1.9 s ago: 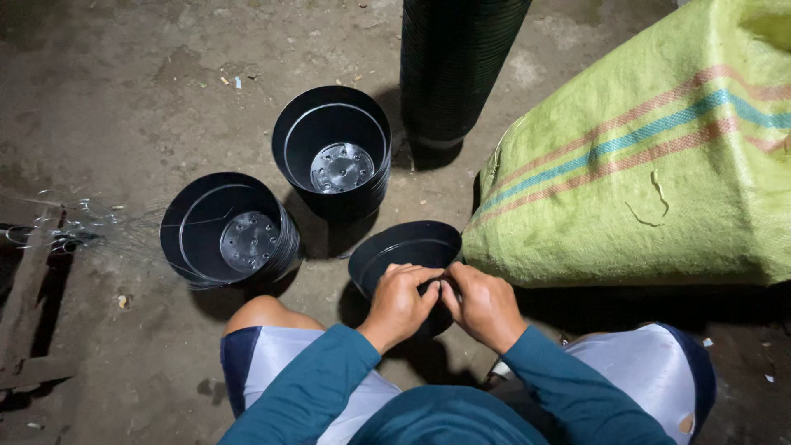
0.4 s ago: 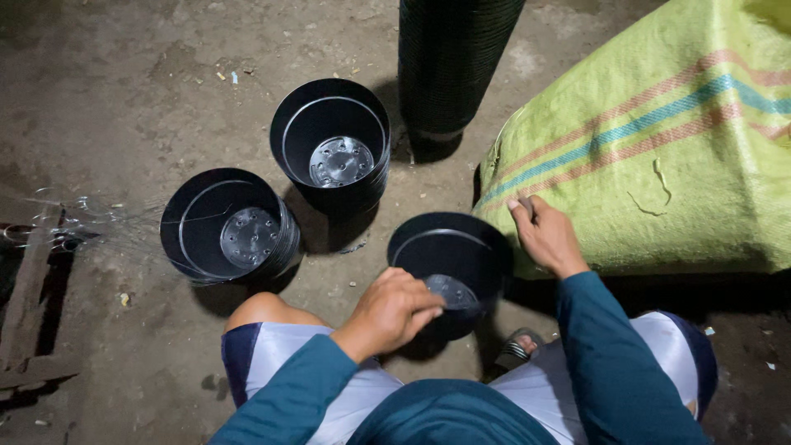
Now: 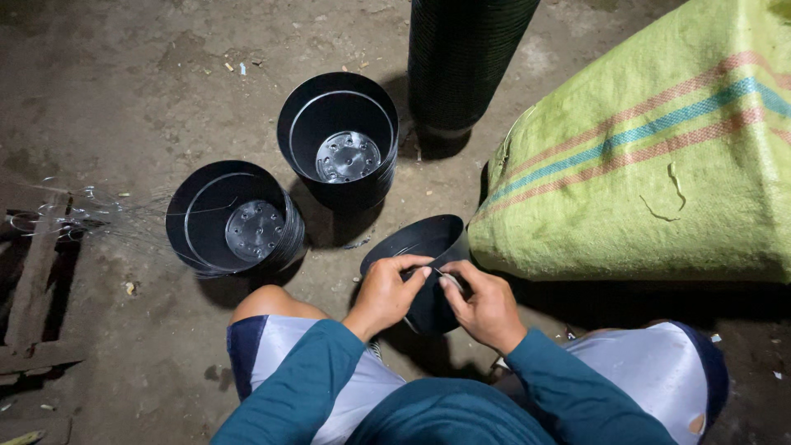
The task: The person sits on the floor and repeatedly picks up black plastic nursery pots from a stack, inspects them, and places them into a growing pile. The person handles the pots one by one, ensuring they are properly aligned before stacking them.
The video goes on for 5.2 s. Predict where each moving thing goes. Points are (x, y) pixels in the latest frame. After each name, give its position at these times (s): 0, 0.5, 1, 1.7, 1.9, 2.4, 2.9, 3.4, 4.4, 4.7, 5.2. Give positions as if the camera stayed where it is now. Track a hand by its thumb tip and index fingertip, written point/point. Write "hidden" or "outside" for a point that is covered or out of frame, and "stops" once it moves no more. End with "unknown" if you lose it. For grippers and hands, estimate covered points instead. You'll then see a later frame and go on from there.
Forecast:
black plastic nursery pot: (418, 266) (419, 271) (405, 277) (447, 209) (458, 177) (480, 173) stops
black plastic nursery pot: (339, 133) (339, 133) (339, 133) (339, 133) (339, 133) (339, 133) (338, 132) (418, 146) (453, 267) (448, 255) (443, 240)
small metal hand tool: (450, 279) (451, 280) (446, 283) (538, 271) (520, 276) (506, 282) (495, 280) (534, 247) (492, 270) (487, 270) (494, 277)
left hand: (425, 273)/(428, 264) (430, 271)/(431, 261) (436, 287)/(439, 274) (447, 245)/(448, 239) (438, 223)/(439, 221) (423, 182)/(413, 163) (383, 160)/(375, 167) (425, 177)/(424, 163) (463, 263)/(466, 253) (464, 269)/(468, 262) (456, 276)/(458, 265)
right hand: (443, 279)/(445, 268) (443, 282)/(445, 273) (441, 291)/(450, 283) (527, 278)/(529, 262) (518, 285)/(521, 267) (502, 291)/(499, 277) (493, 289)/(494, 280) (523, 245)/(527, 231) (485, 272)/(487, 257) (479, 278)/(489, 268) (495, 289)/(491, 274)

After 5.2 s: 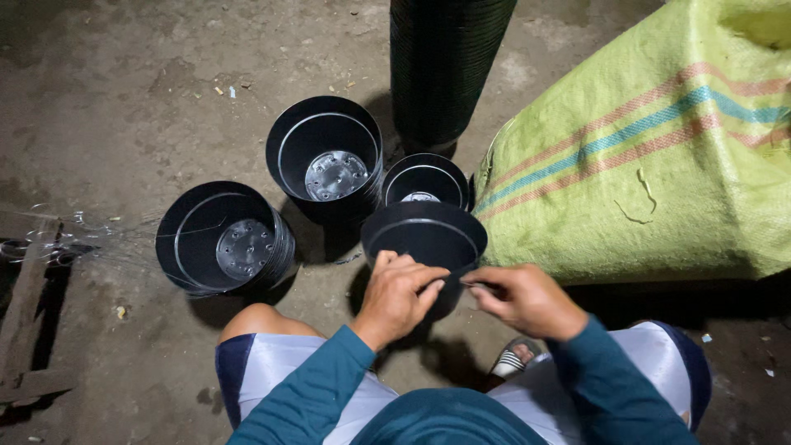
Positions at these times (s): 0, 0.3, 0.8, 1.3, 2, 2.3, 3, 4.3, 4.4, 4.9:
black plastic nursery pot: (424, 251) (428, 231) (475, 268) (419, 280) (407, 273) (407, 274) (398, 266) (472, 287) (468, 283) (436, 277)
small metal hand tool: (477, 286) (517, 254) (547, 222) (481, 265) (450, 289) (451, 289) (445, 298) (520, 215) (517, 212) (511, 200)
left hand: (440, 285)/(442, 275) (460, 296)/(468, 281) (424, 337)/(435, 324) (429, 280)/(430, 274) (426, 284)/(425, 276) (425, 284)/(425, 276) (434, 301)/(435, 289) (438, 361)/(444, 345) (434, 363)/(446, 349) (431, 313)/(437, 305)
right hand: (477, 297)/(474, 283) (496, 257)/(505, 269) (531, 235)/(539, 239) (476, 269)/(477, 255) (441, 291)/(444, 280) (442, 291)/(443, 280) (439, 299)/(446, 288) (500, 232)/(532, 230) (497, 230)/(528, 231) (507, 204)/(511, 210)

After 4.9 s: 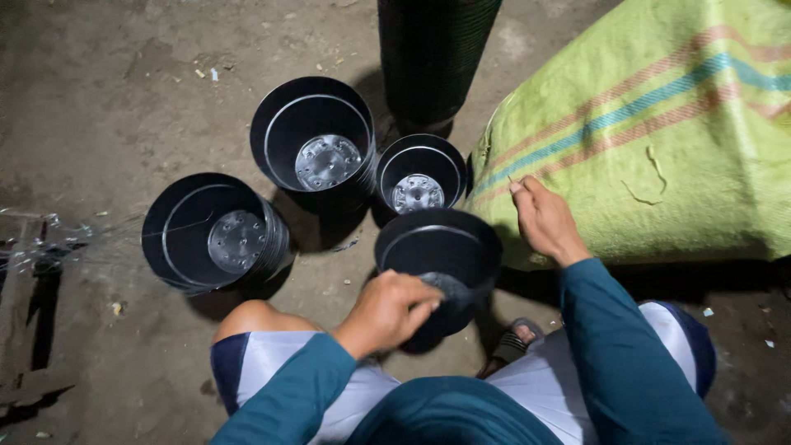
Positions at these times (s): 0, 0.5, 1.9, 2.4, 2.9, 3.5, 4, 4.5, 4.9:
black plastic nursery pot: (438, 269) (402, 267) (429, 270) (452, 158) (427, 169) stops
black plastic nursery pot: (314, 140) (314, 140) (314, 140) (314, 140) (318, 136) (287, 113) (419, 226) (430, 250) (416, 243)
small metal hand tool: (515, 185) (443, 276) (528, 278) (543, 234) (525, 242) (516, 234) (501, 250) (472, 257) (465, 263)
left hand: (433, 307)/(440, 299) (419, 267)/(419, 257) (453, 285)/(457, 277) (443, 207)/(442, 187) (354, 176)/(351, 176) (328, 143)/(321, 141) (442, 235)/(440, 221) (444, 255)/(444, 240) (443, 265)/(444, 250)
right hand: (510, 189)/(515, 196) (435, 279)/(438, 267) (524, 284)/(504, 270) (540, 241)/(529, 236) (514, 246)/(507, 244) (507, 240)/(501, 233) (491, 247)/(491, 232) (463, 261)/(465, 246) (457, 268)/(463, 258)

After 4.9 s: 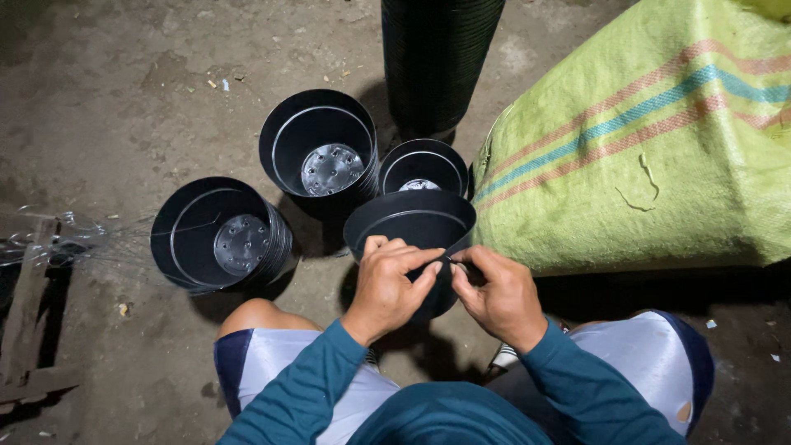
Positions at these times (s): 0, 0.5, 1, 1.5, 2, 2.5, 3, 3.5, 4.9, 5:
black plastic nursery pot: (410, 245) (403, 241) (409, 243) (434, 217) (452, 242) (404, 268) (399, 271) (382, 259) (469, 288) (465, 282)
small metal hand tool: (460, 266) (450, 270) (521, 281) (517, 234) (547, 202) (437, 275) (437, 281) (433, 281) (515, 211) (513, 209)
left hand: (438, 268)/(440, 253) (435, 278)/(435, 264) (436, 281)/(437, 271) (447, 303)/(458, 282) (417, 312)/(420, 301) (411, 270)/(412, 263) (413, 270)/(415, 260) (422, 285)/(425, 274) (421, 366)/(435, 354) (422, 356)/(434, 347)
right hand: (452, 271)/(457, 261) (443, 278)/(451, 268) (507, 285)/(496, 278) (494, 248)/(497, 242) (526, 210)/(536, 223) (429, 277)/(430, 265) (428, 282)/(428, 268) (426, 286)/(435, 278) (492, 229)/(514, 232) (494, 221)/(515, 231)

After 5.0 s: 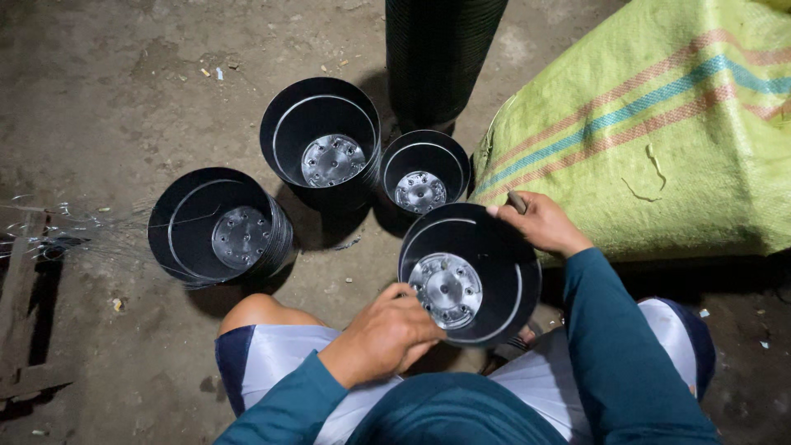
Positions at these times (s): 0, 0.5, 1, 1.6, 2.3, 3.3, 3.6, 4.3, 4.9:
black plastic nursery pot: (470, 274) (405, 277) (401, 277) (394, 274) (466, 205) (431, 164) stops
black plastic nursery pot: (321, 137) (321, 137) (321, 137) (321, 137) (321, 137) (316, 137) (297, 113) (431, 241) (416, 240)
small metal hand tool: (517, 201) (447, 277) (441, 282) (435, 294) (575, 245) (525, 244) (528, 237) (465, 250) (456, 259)
left hand: (428, 349)/(440, 339) (415, 277)/(416, 269) (414, 280)/(417, 271) (423, 298)/(425, 288) (467, 255)/(472, 242) (351, 176)/(347, 181) (355, 155)/(353, 144) (439, 249)/(440, 238) (438, 261)/(439, 249)
right hand: (497, 214)/(518, 224) (440, 279)/(441, 267) (434, 285)/(435, 273) (429, 298)/(440, 291) (559, 249)/(550, 241) (520, 248)/(518, 244) (517, 238)/(518, 229) (462, 255)/(465, 240) (452, 264)/(459, 254)

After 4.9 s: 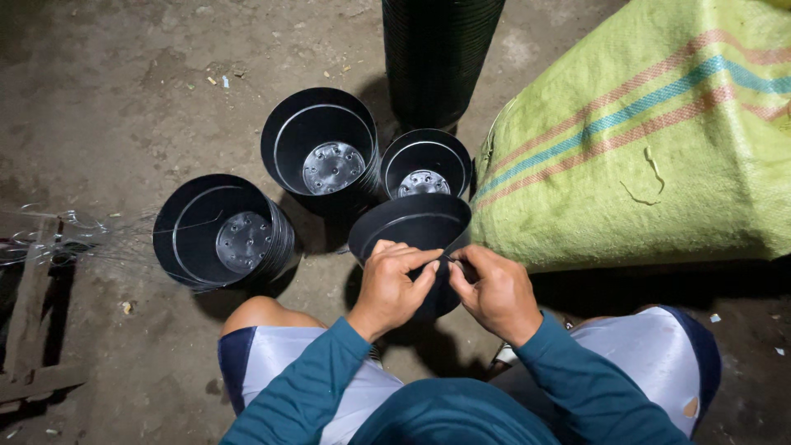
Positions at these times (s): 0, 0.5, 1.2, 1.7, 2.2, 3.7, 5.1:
black plastic nursery pot: (412, 245) (412, 242) (443, 221) (444, 227) (417, 271) (402, 250) (401, 277)
small metal hand tool: (455, 263) (457, 270) (525, 229) (545, 203) (434, 271) (516, 234) (439, 285)
left hand: (437, 266)/(438, 253) (434, 276)/(437, 265) (442, 303)/(446, 290) (422, 287)/(421, 279) (417, 268)/(421, 258) (440, 292)/(445, 276) (417, 274)/(419, 267)
right hand: (451, 268)/(457, 259) (456, 278)/(457, 266) (510, 238)/(521, 238) (527, 208)/(533, 220) (430, 276)/(431, 263) (495, 235)/(519, 252) (432, 288)/(432, 273)

